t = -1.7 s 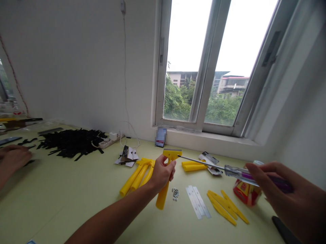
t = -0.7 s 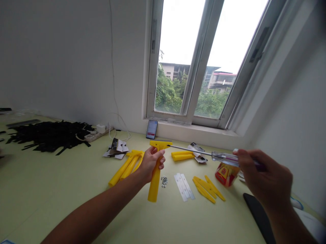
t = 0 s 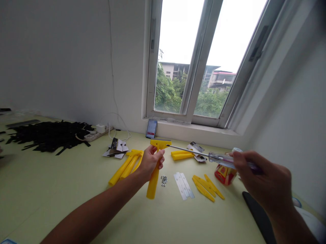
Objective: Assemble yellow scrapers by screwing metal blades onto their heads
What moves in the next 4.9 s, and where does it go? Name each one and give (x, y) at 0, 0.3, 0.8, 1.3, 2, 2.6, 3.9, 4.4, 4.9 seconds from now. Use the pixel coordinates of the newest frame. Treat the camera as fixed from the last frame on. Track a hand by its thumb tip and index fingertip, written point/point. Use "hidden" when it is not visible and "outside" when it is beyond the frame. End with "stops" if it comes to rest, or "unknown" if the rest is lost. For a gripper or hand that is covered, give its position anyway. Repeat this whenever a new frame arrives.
yellow scraper with metal blade: (155, 169) (155, 167) (152, 165) (149, 161) stops
screwdriver with clear purple handle: (216, 158) (213, 161) (208, 152) (204, 150) (205, 146) (203, 147) (196, 150) stops
left hand: (168, 151)/(162, 149) (167, 149)/(162, 149) (164, 146)/(160, 145) (160, 144)/(157, 144) (161, 144)/(158, 144) (161, 146)/(158, 146) (160, 145)/(156, 144) stops
right hand: (233, 154)/(233, 162) (226, 172)/(227, 162) (226, 154)/(227, 149) (222, 159)/(223, 147) (225, 152)/(225, 145) (218, 156)/(223, 139) (210, 158)/(210, 146) (208, 159)/(208, 147) (207, 159)/(207, 147)

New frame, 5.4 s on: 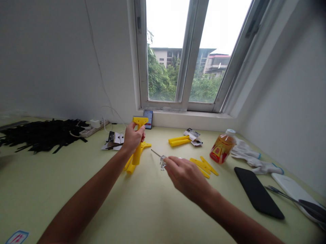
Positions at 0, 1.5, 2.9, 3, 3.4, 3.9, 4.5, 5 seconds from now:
yellow scraper with metal blade: (138, 141) (149, 155) (154, 166) (155, 164) (157, 147) (160, 149) (159, 148) (154, 147)
screwdriver with clear purple handle: (166, 162) (151, 182) stops
left hand: (146, 125)/(143, 125) (167, 140)/(164, 140) (171, 146)/(172, 148) (171, 148)/(173, 148) (161, 144)/(164, 139) (162, 148)/(167, 145) (162, 148)/(165, 146) (159, 147)/(164, 139)
right hand: (170, 167)/(165, 166) (173, 152)/(172, 153) (168, 145)/(169, 143) (169, 146)/(170, 143) (177, 141)/(179, 139) (171, 146)/(170, 147) (169, 146)/(167, 149) (174, 141)/(168, 141)

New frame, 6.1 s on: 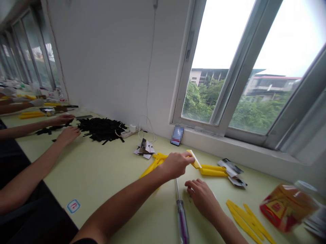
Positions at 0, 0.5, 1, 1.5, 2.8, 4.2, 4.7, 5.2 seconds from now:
yellow scraper with metal blade: (183, 163) (174, 170) (189, 180) (193, 185) (197, 197) (176, 165) (182, 174) (184, 176)
screwdriver with clear purple handle: (180, 206) (180, 206) (180, 206) (180, 206) (180, 206) (194, 196) (273, 180) (273, 181)
left hand: (186, 163)/(193, 164) (193, 158)/(191, 154) (208, 169)/(203, 164) (211, 171)/(205, 167) (224, 188)/(216, 182) (187, 151)/(181, 148) (200, 158)/(191, 154) (202, 160)/(193, 157)
right hand: (190, 189)/(184, 188) (199, 172)/(199, 173) (211, 169)/(211, 169) (213, 170)/(217, 174) (218, 179)/(219, 173) (200, 204)/(197, 200) (307, 184)/(300, 185) (305, 184)/(301, 187)

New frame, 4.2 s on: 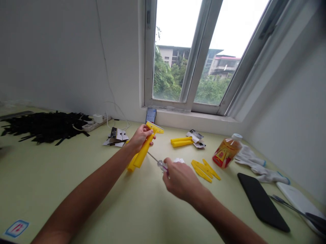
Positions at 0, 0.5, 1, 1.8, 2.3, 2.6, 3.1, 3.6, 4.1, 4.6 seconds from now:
yellow scraper with metal blade: (146, 145) (150, 152) (151, 153) (151, 149) (150, 144) (147, 147) (147, 144) (147, 146) (150, 150) (149, 149)
screwdriver with clear purple handle: (163, 167) (216, 137) (216, 138) (211, 139) (202, 132) (201, 132) (199, 133) (203, 132) (197, 133) (201, 131)
left hand: (155, 130)/(150, 128) (165, 133)/(158, 132) (167, 135)/(160, 134) (165, 134)/(159, 132) (159, 130)/(153, 127) (160, 131)/(154, 128) (157, 129)/(152, 126) (158, 128)/(153, 126) (160, 132)/(155, 131) (161, 131)/(155, 130)
right hand: (168, 172)/(166, 169) (236, 134)/(232, 136) (235, 134)/(233, 137) (224, 148)/(222, 139) (216, 134)/(218, 125) unknown

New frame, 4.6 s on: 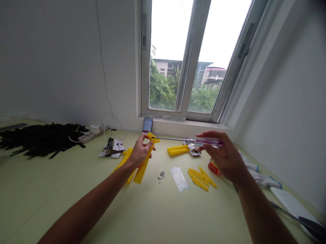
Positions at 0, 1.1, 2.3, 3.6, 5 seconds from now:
yellow scraper with metal blade: (145, 159) (144, 157) (144, 155) (148, 170) (180, 146)
screwdriver with clear purple handle: (190, 140) (188, 141) (187, 141) (141, 195) (141, 195)
left hand: (156, 141)/(151, 140) (155, 141)/(149, 138) (153, 139)/(148, 136) (160, 170)/(163, 159) (152, 147)/(156, 150)
right hand: (205, 143)/(204, 136) (202, 147)/(201, 137) (209, 138)/(204, 138) (168, 169)/(166, 166) (198, 149)/(201, 148)

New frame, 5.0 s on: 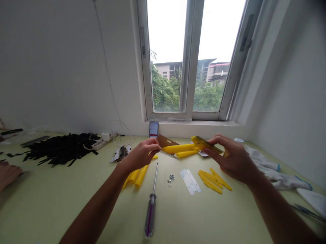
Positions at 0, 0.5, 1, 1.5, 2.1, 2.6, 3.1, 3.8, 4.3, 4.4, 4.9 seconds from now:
yellow scraper with metal blade: (186, 147) (185, 147) (176, 168) (178, 182) (189, 153) (191, 155) (184, 156) (191, 157) stops
folded cardboard packaging sleeve: (168, 146) (170, 152) (182, 156) (182, 154) (202, 146) (200, 148) (192, 146) (202, 149) (204, 152) stops
yellow scraper handle without blade: (143, 173) (143, 173) (143, 173) (143, 173) (143, 173) (143, 173) (143, 173) (143, 173) (143, 173) (142, 174) (143, 160)
left hand: (158, 151)/(163, 153) (164, 152)/(166, 153) (172, 155)/(173, 155) (174, 154)/(170, 147) (157, 143)/(157, 141) (148, 140)/(148, 140) (141, 157)/(137, 156) (149, 157)/(146, 157) (152, 166)/(153, 161) (151, 166)/(153, 160) (151, 156)/(153, 148)
right hand: (204, 149)/(207, 148) (200, 145)/(200, 145) (181, 158)/(180, 156) (187, 155)/(184, 149) (206, 147)/(206, 147) (207, 152)/(210, 150) (198, 150)/(197, 148) (205, 156)/(203, 153) (186, 164)/(183, 163) (178, 172)/(173, 171) (175, 177)/(172, 176)

